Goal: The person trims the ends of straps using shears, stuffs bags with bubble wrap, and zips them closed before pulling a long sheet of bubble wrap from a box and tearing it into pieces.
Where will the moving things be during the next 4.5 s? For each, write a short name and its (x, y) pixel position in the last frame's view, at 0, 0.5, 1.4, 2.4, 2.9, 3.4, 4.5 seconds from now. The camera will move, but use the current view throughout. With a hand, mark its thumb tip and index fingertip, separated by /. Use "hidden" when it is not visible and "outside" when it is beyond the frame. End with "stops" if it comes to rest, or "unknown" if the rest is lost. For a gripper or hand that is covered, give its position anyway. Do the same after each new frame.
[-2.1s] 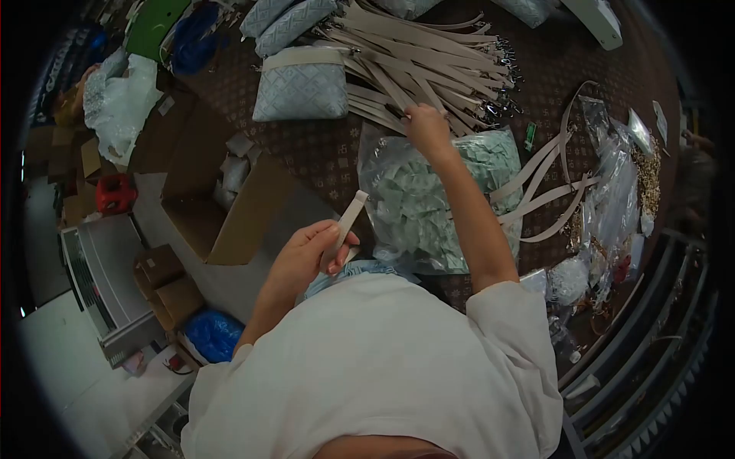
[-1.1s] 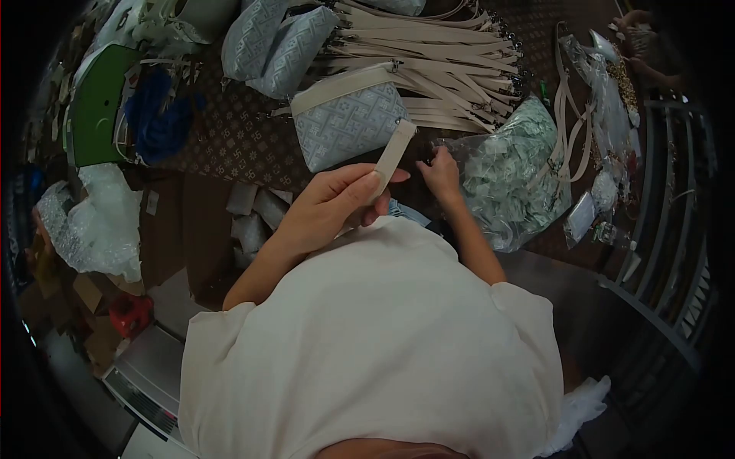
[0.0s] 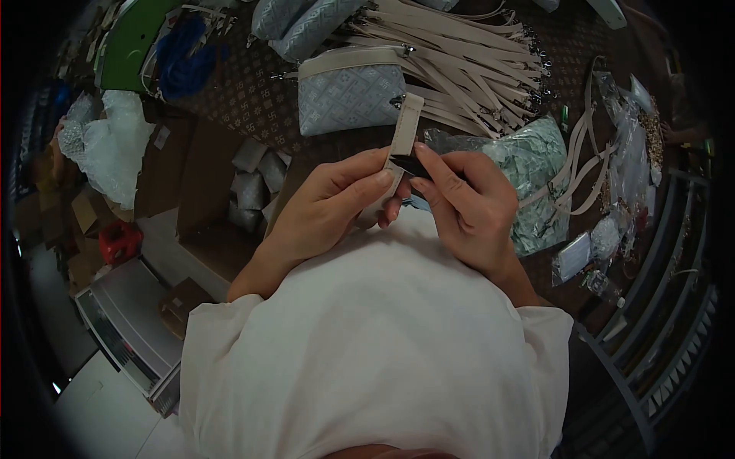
beige strap with metal clasps: (399, 151) (408, 158) (407, 128) (429, 104) (385, 131) (376, 139) (385, 119)
black thread snips: (413, 166) (423, 176) (463, 143) stops
green lighter: (565, 118) (565, 118) (565, 118) (475, 118) (467, 133) (437, 146) hidden
left hand: (386, 177)/(409, 150) (393, 180)/(420, 174) (401, 118)/(425, 120) (429, 116)/(439, 104) (385, 136)/(392, 113) (377, 142)/(384, 118) (375, 97)/(400, 120)
right hand: (422, 186)/(422, 149) (429, 188)/(432, 161) (540, 97)/(540, 101) (454, 141)/(450, 116) (432, 135)/(419, 143) (413, 112)/(397, 154) (526, 97)/(530, 96)

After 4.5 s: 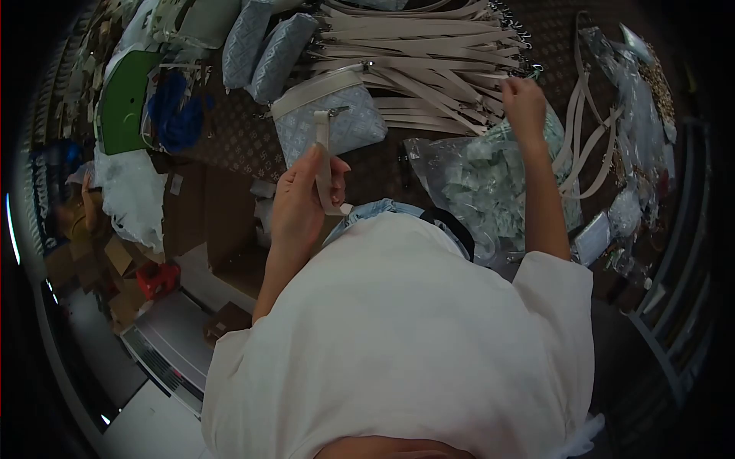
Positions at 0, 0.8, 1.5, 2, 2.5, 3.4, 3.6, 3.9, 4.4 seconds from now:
beige strap with metal clasps: (324, 166) (316, 191) (322, 202) (325, 198) (326, 192) (327, 191) (328, 192) (327, 190) (318, 178)
black thread snips: (404, 168) (420, 124) (329, 206) (334, 204) (337, 197) (342, 194) (392, 153) (398, 153) (371, 201)
left hand: (308, 150)/(341, 162) (306, 204)/(332, 183) (313, 216)/(337, 193) (314, 214)/(339, 191) (315, 209)/(340, 187) (314, 207)/(342, 186) (314, 205)/(344, 184) (315, 202)/(346, 188) (295, 167)/(323, 156)
right hand: (500, 82)/(506, 79) (425, 138)/(428, 133) (361, 214)/(345, 187) (363, 213)/(350, 190) (362, 211)/(351, 185) (364, 205)/(353, 184) (392, 174)/(387, 154) (401, 168)/(399, 148) (327, 224)/(323, 215)

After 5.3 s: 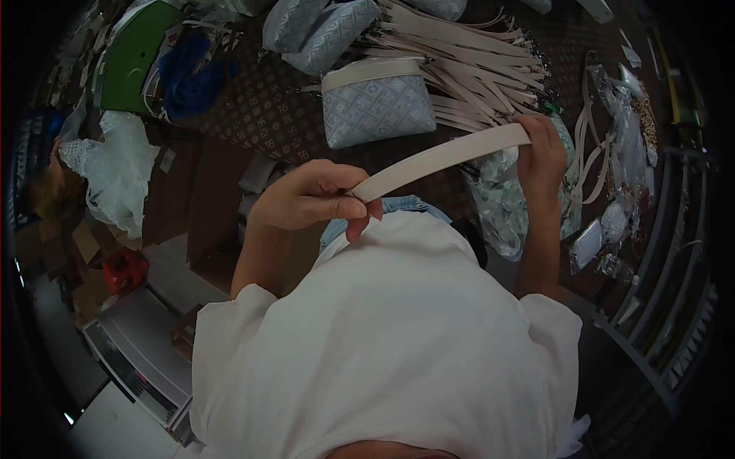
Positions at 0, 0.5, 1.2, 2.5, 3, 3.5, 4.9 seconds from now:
beige strap with metal clasps: (436, 158) (365, 144) (318, 140) (383, 139) (391, 150) (397, 159) (395, 146)
gray patterned zip bag with beige trim: (377, 104) (377, 104) (377, 104) (389, 152) (384, 148) (388, 149) (390, 136)
left hand: (361, 207)/(371, 213) (361, 132)/(371, 109) (261, 127)/(297, 136) (374, 135)/(373, 141) (399, 161)/(388, 158) (384, 163)/(380, 163) (380, 149)/(379, 144)
right hand: (519, 133)/(516, 118) (385, 193)/(386, 184) (359, 131)/(346, 114) (408, 162)/(399, 153) (412, 163)/(412, 157) (418, 173)/(418, 169) (449, 162)/(457, 151)

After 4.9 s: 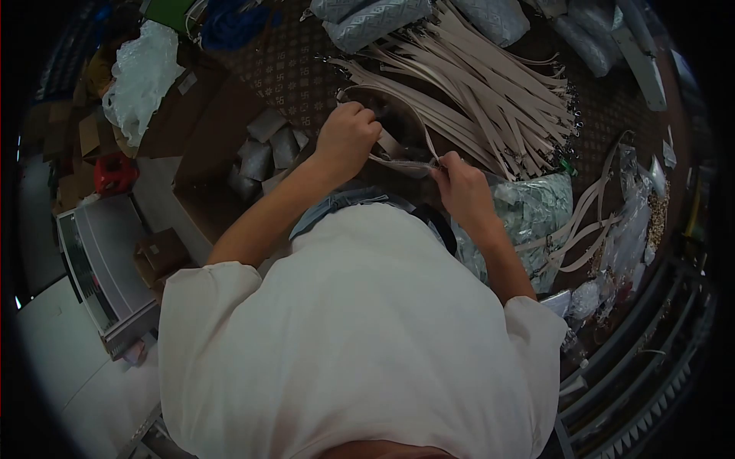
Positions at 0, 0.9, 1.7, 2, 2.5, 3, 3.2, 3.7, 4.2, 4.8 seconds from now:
beige strap with metal clasps: (388, 142) (295, 139) hidden hidden hidden hidden hidden hidden hidden hidden
gray patterned zip bag with beige trim: (393, 132) (340, 118) (386, 115) (335, 74) (260, 119) outside stops
long bubble wrap sheet: (144, 78) (144, 78) (144, 78) (144, 78) (144, 78) (141, 88) (150, 85) (148, 72) (195, 57) (264, 72)
left hand: (371, 139)/(373, 134) (321, 188)/(332, 204) (282, 106)/(308, 108) (211, 81)/(247, 62) (165, 126)/(178, 113) (158, 89)/(159, 87) (162, 84)/(163, 83) (196, 76)/(192, 70) (206, 77)/(205, 70) (244, 100)/(247, 93)
right hand: (434, 176)/(446, 169) (320, 180)/(323, 180) (356, 83)/(358, 80) (225, 68)/(237, 42) (169, 122)/(163, 103) (243, 71)/(241, 52) (245, 70)/(243, 51) (282, 45)/(261, 44) (392, 30)/(398, 27) (497, 112)/(495, 109)

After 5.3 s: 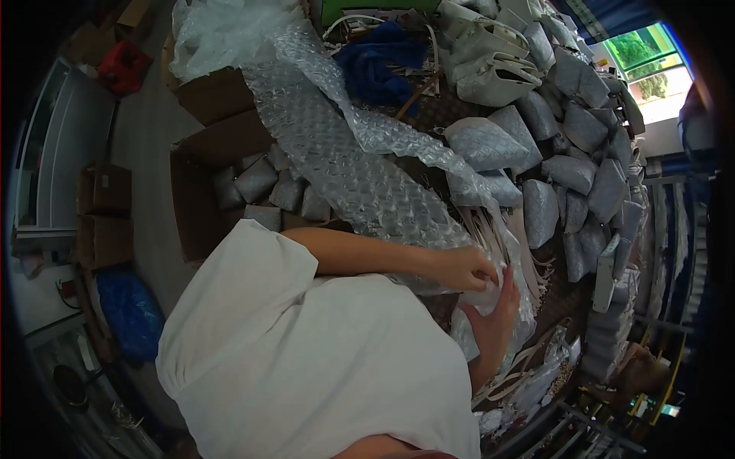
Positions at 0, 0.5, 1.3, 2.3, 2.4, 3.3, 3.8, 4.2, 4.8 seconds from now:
long bubble wrap sheet: (362, 178) (387, 204) (404, 153) (444, 184) (458, 189) (460, 200) (460, 214) (465, 215) (412, 161)
left hand: (482, 289)/(493, 286) (315, 140)/(296, 130) (400, 166)/(404, 164) (483, 179)/(479, 174) (482, 167)/(478, 167) (474, 164)/(471, 166) (484, 180)/(474, 181) (480, 173)/(478, 170) (441, 139)/(449, 139)
right hand: (478, 295)/(510, 268) (539, 349)/(546, 346) (418, 274)/(464, 222) (515, 213)/(539, 201) (516, 223)/(524, 208) (520, 219)/(522, 223) (521, 212)/(514, 232) (526, 227)/(525, 250) (583, 332)/(603, 337)

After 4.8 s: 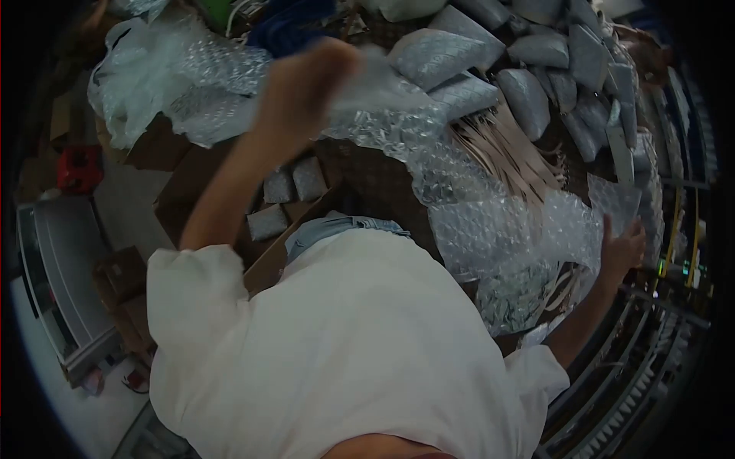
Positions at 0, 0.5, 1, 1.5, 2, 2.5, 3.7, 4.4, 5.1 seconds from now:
long bubble wrap sheet: (345, 109) (476, 147) (492, 158) (469, 167) (397, 124) (503, 160) (340, 85) (497, 140) (479, 161)
left hand: (345, 74)/(353, 69) (407, 155)/(431, 92) (448, 107)/(445, 97) (471, 120)/(462, 117) (471, 112)/(464, 104) (420, 98)/(421, 89) outside (407, 76)/(406, 73) (479, 114)/(465, 103)
right hand: (617, 219)/(639, 219) (627, 233)/(619, 221) (612, 247)/(629, 251) (519, 151)/(532, 158) (609, 214)/(615, 191) (623, 230)/(616, 228) (641, 218)/(642, 207) (623, 199)/(624, 195) (534, 151)/(542, 153)

